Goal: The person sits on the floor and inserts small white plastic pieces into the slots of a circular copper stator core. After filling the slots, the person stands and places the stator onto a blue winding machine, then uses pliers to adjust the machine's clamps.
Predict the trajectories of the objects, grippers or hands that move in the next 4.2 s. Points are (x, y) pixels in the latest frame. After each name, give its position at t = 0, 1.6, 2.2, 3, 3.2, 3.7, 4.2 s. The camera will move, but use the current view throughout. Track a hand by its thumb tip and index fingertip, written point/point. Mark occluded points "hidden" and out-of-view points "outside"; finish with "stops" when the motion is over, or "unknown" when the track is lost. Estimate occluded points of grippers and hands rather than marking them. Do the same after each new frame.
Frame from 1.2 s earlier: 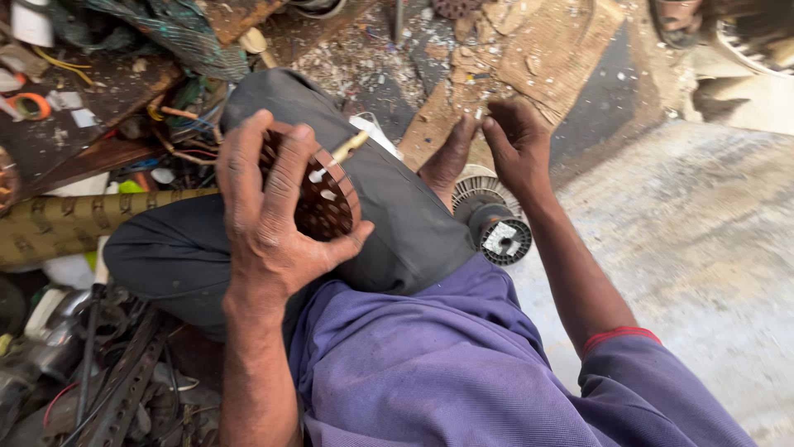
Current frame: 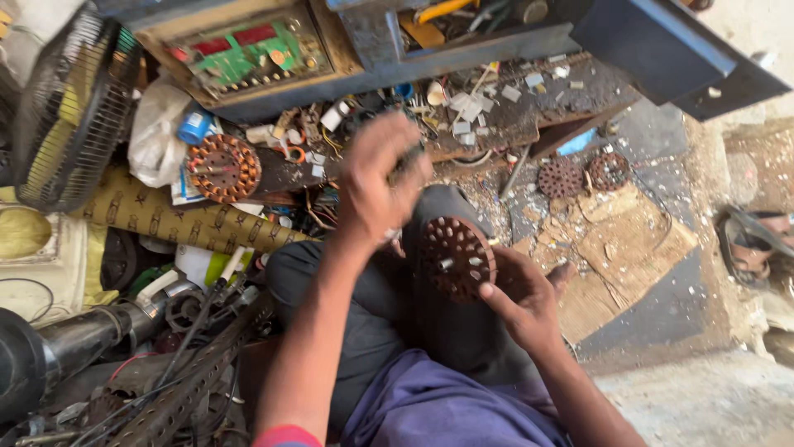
brown slotted stator core with shaft: (457, 260) (416, 275) (413, 272) (427, 259) (426, 263) (426, 261) (413, 272)
small copper-wound ring stator: hidden hidden (125, 140) (169, 141) (168, 138) (161, 99) (184, 91)
left hand: (423, 160)/(411, 132) outside (121, 171)/(68, 153) (173, 172)/(141, 142) (170, 168)/(131, 139) (139, 123)/(124, 101) (94, 160)/(49, 134)
right hand: (487, 286)/(492, 253) (521, 245)/(516, 235) (523, 242)/(520, 235) (532, 239)/(527, 235) (531, 244)/(526, 236) (535, 246)/(531, 236) (553, 240)/(529, 223)

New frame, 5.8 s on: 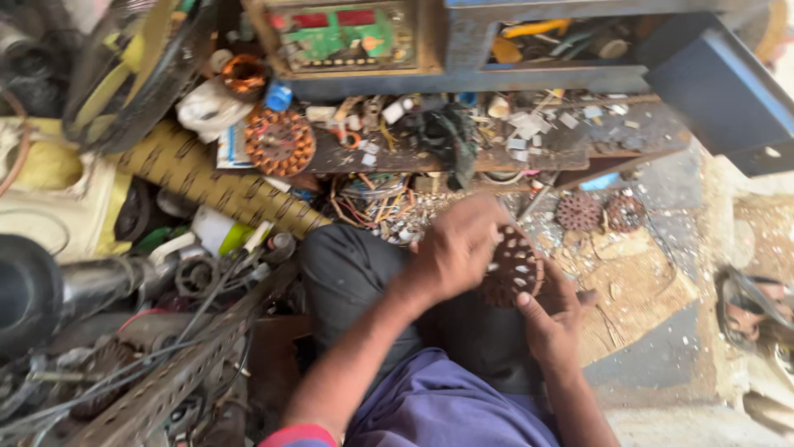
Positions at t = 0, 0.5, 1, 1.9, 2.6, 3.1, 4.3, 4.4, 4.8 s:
brown slotted stator core with shaft: (509, 267) (554, 218) (546, 203) (546, 203) (546, 203) (510, 228) (505, 234) stops
small white plastic piece: hidden hidden hidden (504, 290) (508, 288) (509, 247) hidden hidden hidden
right hand: (524, 297)/(538, 259) (564, 278)/(549, 254) (562, 231)/(563, 223) (507, 301)/(508, 294) (516, 302)/(517, 294) (514, 271)/(524, 247) (546, 185)/(549, 181) (539, 148)/(547, 140) (521, 137)/(533, 122)

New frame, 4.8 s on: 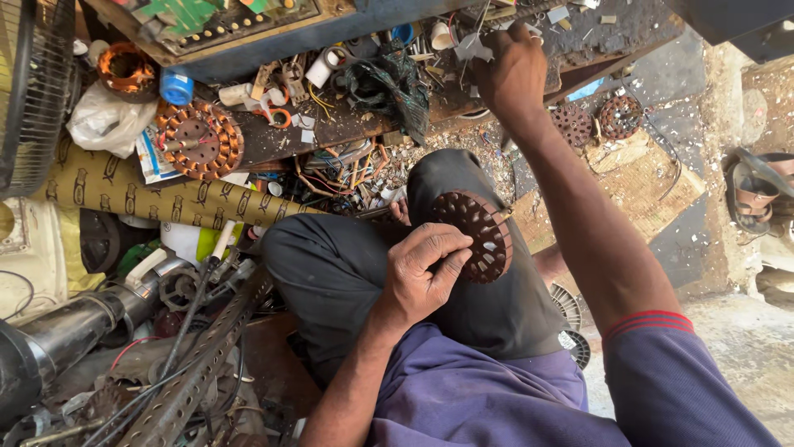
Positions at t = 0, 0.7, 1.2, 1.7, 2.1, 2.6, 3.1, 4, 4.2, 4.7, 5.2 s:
brown slotted stator core with shaft: (470, 236) (474, 264) (474, 264) (474, 264) (474, 264) (474, 264) (474, 264) (474, 278) (473, 281) (474, 282) (475, 288)
small white plastic piece: hidden (514, 189) (521, 307) (500, 320) (485, 328) (469, 338) (500, 335) hidden hidden (485, 282) hidden
left hand: (468, 251)/(465, 241) (483, 207)/(479, 186) (527, 344)/(528, 335) (460, 308)/(456, 298) (411, 323)/(413, 319) (460, 340)/(457, 332) (489, 353)/(495, 348) (481, 284)/(483, 274) (487, 282)/(484, 272) (480, 283)/(476, 275) (487, 301)/(489, 292)
right hand: (476, 65)/(488, 42) (512, 202)/(508, 197) (545, 312)/(528, 304) (510, 314)/(511, 306) (521, 305)/(522, 297) (492, 340)/(493, 328) (508, 331)/(508, 326) (502, 305)/(491, 268) (499, 307)/(488, 270) (502, 305)/(490, 266) (518, 309)/(515, 268)

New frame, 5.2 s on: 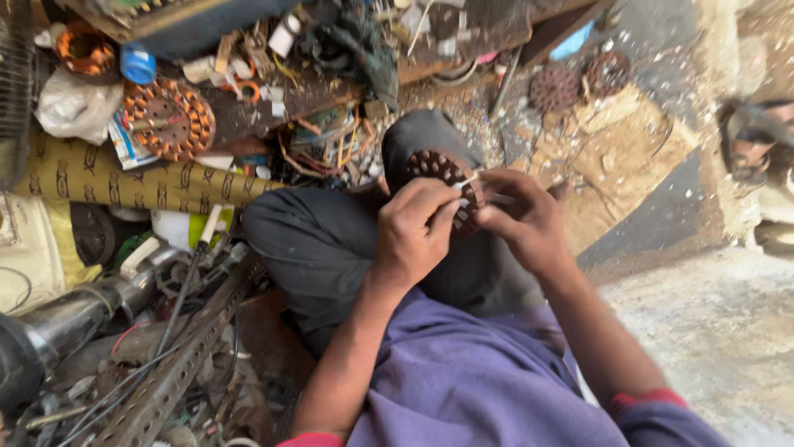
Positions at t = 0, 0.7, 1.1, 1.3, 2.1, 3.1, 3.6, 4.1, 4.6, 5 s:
small white plastic piece: hidden hidden hidden hidden hidden hidden hidden outside (471, 214) (471, 235)
left hand: (455, 201)/(455, 189) (473, 229)/(472, 222) (478, 249)/(481, 235) (479, 248)/(473, 238) (455, 192)/(456, 183) (451, 187)/(446, 172) (439, 185)/(434, 173) (397, 163)/(395, 151) (461, 217)/(458, 211) (468, 241)/(463, 230)
right hand: (492, 215)/(488, 179) (489, 231)/(489, 220) (495, 227)/(497, 223) (489, 248)/(493, 234) (470, 219)/(470, 183) (451, 55)/(454, 40) outside outside (485, 227)/(481, 201) (480, 248)/(482, 238)

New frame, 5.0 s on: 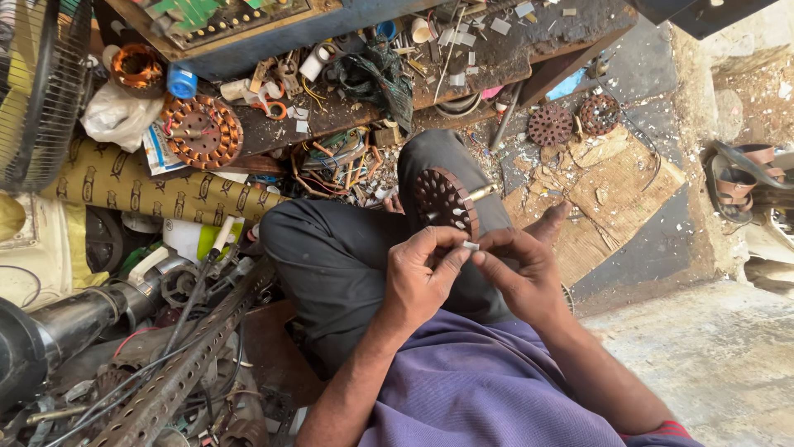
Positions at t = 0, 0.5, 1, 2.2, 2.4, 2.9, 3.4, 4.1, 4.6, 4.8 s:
brown slotted stator core with shaft: (445, 207) (445, 207) (447, 217) (460, 198) (459, 192) (459, 192) (459, 192) (459, 192) (449, 204) (448, 203)
small white plastic piece: (470, 246) (478, 257) (447, 207) hidden hidden hidden hidden hidden hidden hidden
small white plastic piece: hidden hidden hidden hidden (531, 237) (481, 236) (484, 247) (481, 249) hidden hidden
left hand: (467, 249)/(464, 238) (475, 269)/(475, 260) (444, 211)/(442, 204) (463, 207)/(463, 193) (497, 237)/(500, 215) (475, 239)/(475, 234) (481, 249)/(477, 244) (475, 255)/(471, 242) (455, 201)/(453, 196) (458, 200)/(454, 192)
right hand: (478, 260)/(481, 251) (488, 261)/(487, 247) (472, 227)/(476, 209) (495, 225)/(492, 196) (559, 211)/(521, 190) (487, 248)/(487, 237) (491, 255)/(491, 248) (484, 253)/(491, 244) (474, 229)/(468, 203) (473, 230)/(466, 203)

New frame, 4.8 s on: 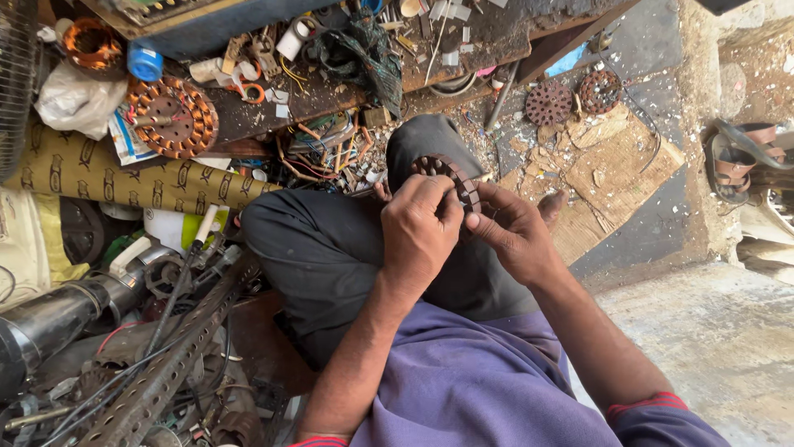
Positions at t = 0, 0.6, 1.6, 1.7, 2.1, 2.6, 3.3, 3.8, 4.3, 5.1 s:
brown slotted stator core with shaft: (444, 196) (447, 184) (452, 191) (452, 191) (452, 191) (452, 191) (452, 177) (453, 179) (456, 175) (458, 189)
small white plastic piece: hidden hidden (516, 75) (486, 170) (473, 230) (486, 242) hidden hidden hidden hidden
left hand: (454, 190)/(450, 181) (452, 193)/(451, 173) (431, 193)/(427, 179) (449, 199)/(447, 185) (471, 236)/(467, 229) (484, 253)/(481, 247) (462, 179)/(458, 171) (464, 180)/(460, 170) (462, 176)/(460, 166) (439, 190)/(439, 181)
right hand: (470, 220)/(462, 190) (479, 205)/(471, 170) (523, 77)/(523, 101) (513, 170)/(505, 174) (487, 239)/(485, 231) (500, 246)/(496, 236) (485, 204)/(477, 177) (477, 214)/(471, 178) (480, 212)/(476, 171) outside

